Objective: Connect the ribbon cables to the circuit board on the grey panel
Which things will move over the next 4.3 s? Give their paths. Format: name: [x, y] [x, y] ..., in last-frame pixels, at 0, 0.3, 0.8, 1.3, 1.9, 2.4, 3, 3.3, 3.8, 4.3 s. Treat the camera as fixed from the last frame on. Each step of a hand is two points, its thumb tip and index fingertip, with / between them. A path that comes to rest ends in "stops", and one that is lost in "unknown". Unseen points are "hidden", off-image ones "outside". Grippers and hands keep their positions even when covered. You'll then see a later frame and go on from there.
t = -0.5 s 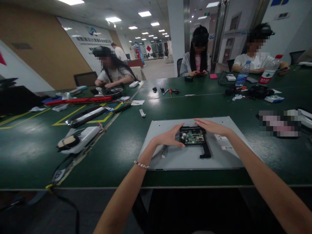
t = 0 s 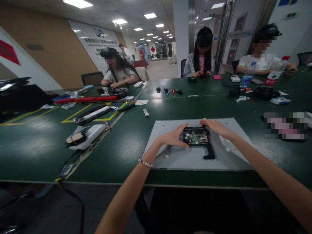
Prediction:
long white ribbon cable: [146, 112] [146, 112] [145, 110] [146, 115] [143, 119] [145, 124] [139, 123] stops
left hand: [188, 149]/[189, 124] [174, 127]/[175, 114] [146, 114]/[147, 115] [147, 120]/[147, 122] [143, 125]/[144, 126] [138, 129]/[143, 127] [136, 130]/[137, 132] [144, 129]/[143, 129] [168, 123]/[168, 124] [198, 131]/[200, 129]
right hand: [203, 119]/[200, 123] [205, 120]/[200, 121] [203, 121]/[199, 121] [203, 123]/[198, 121] [203, 124]/[197, 125] [203, 125]/[198, 126] [203, 125]/[198, 127] [204, 125]/[198, 125] [205, 124]/[201, 117] [202, 130]/[197, 126]

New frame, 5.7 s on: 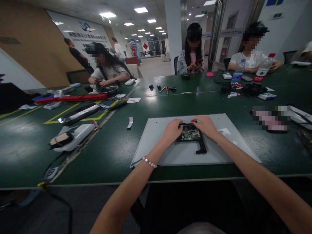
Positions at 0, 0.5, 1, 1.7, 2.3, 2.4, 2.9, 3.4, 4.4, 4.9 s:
long white ribbon cable: [130, 123] [130, 123] [130, 123] [131, 123] [131, 122] [131, 124] [155, 127] [167, 140] stops
left hand: [181, 126]/[183, 123] [181, 126]/[183, 123] [181, 125]/[182, 119] [137, 113]/[138, 107] [131, 121]/[133, 116] [131, 121]/[133, 119] [151, 119]/[151, 119] [164, 132]/[163, 133] [165, 144]/[167, 140] [165, 142]/[166, 137]
right hand: [194, 122]/[190, 123] [194, 124]/[190, 124] [194, 124]/[190, 124] [198, 123]/[194, 122] [199, 123]/[195, 122] [199, 122]/[195, 122] [197, 123]/[190, 115] [179, 152]/[169, 144] [170, 170]/[166, 149] [172, 165]/[167, 150]

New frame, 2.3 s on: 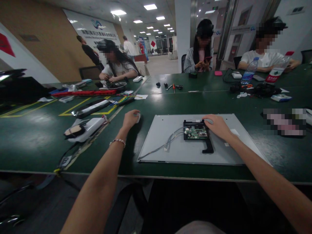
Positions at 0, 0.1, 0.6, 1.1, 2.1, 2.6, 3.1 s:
long white ribbon cable: [138, 118] [138, 119] [163, 123] [173, 137] [173, 133] [176, 130] [173, 130]
left hand: [138, 117]/[140, 112] [138, 117]/[140, 114] [158, 115]/[158, 115] [170, 129]/[170, 130] [171, 141]/[174, 137] [171, 139]/[172, 134] [171, 140]/[171, 134]
right hand: [206, 121]/[202, 120] [206, 121]/[202, 120] [204, 121]/[198, 113] [186, 149]/[175, 140] [176, 166]/[172, 146] [178, 162]/[173, 147] [182, 162]/[175, 148]

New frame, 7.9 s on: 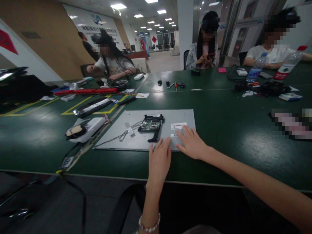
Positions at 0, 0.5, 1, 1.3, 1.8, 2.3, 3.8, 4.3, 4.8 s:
circuit board in black bracket: [151, 125] [148, 122] [144, 118] [145, 119] [146, 117] [146, 117] [146, 117] [153, 118] [163, 120]
long white ribbon cable: [130, 129] [130, 129] [130, 129] [130, 129] [126, 121] hidden [141, 107] stops
left hand: [168, 148]/[172, 140] [156, 141]/[157, 130] [149, 128]/[148, 119] [148, 130]/[147, 122] [120, 118]/[121, 119] unknown

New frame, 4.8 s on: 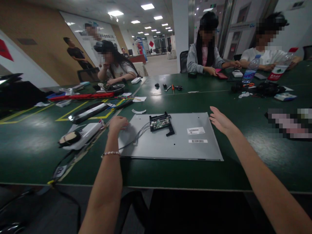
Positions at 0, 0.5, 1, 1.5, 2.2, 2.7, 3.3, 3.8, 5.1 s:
circuit board in black bracket: [160, 124] [170, 124] [179, 124] [186, 124] [186, 124] [186, 124] [186, 123] [188, 125] [192, 129]
right hand: [211, 107]/[211, 107] [220, 106]/[221, 105] [227, 106]/[227, 105] [221, 112]/[226, 110] [217, 117]/[222, 113] unknown

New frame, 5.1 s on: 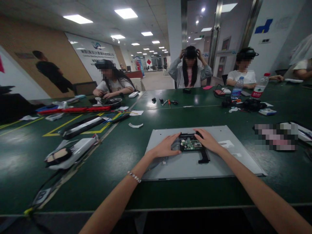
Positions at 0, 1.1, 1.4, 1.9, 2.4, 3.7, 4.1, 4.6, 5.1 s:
circuit board in black bracket: [191, 143] [193, 149] stops
short white ribbon cable: hidden hidden hidden hidden hidden hidden hidden [150, 127] [142, 125]
left hand: [181, 153]/[181, 133] [188, 139]/[188, 130] [189, 141]/[189, 139] [189, 143]/[189, 145] [189, 144]/[190, 146] [190, 144]/[191, 147] [188, 140]/[190, 141] [152, 129]/[153, 127] [146, 127]/[142, 123]
right hand: [196, 135]/[192, 130] [190, 143]/[188, 140] [193, 147]/[189, 146] [193, 146]/[191, 148] [194, 148]/[190, 148] [195, 147]/[191, 149] [195, 143]/[190, 142] [209, 132]/[205, 129] [206, 134]/[202, 127]

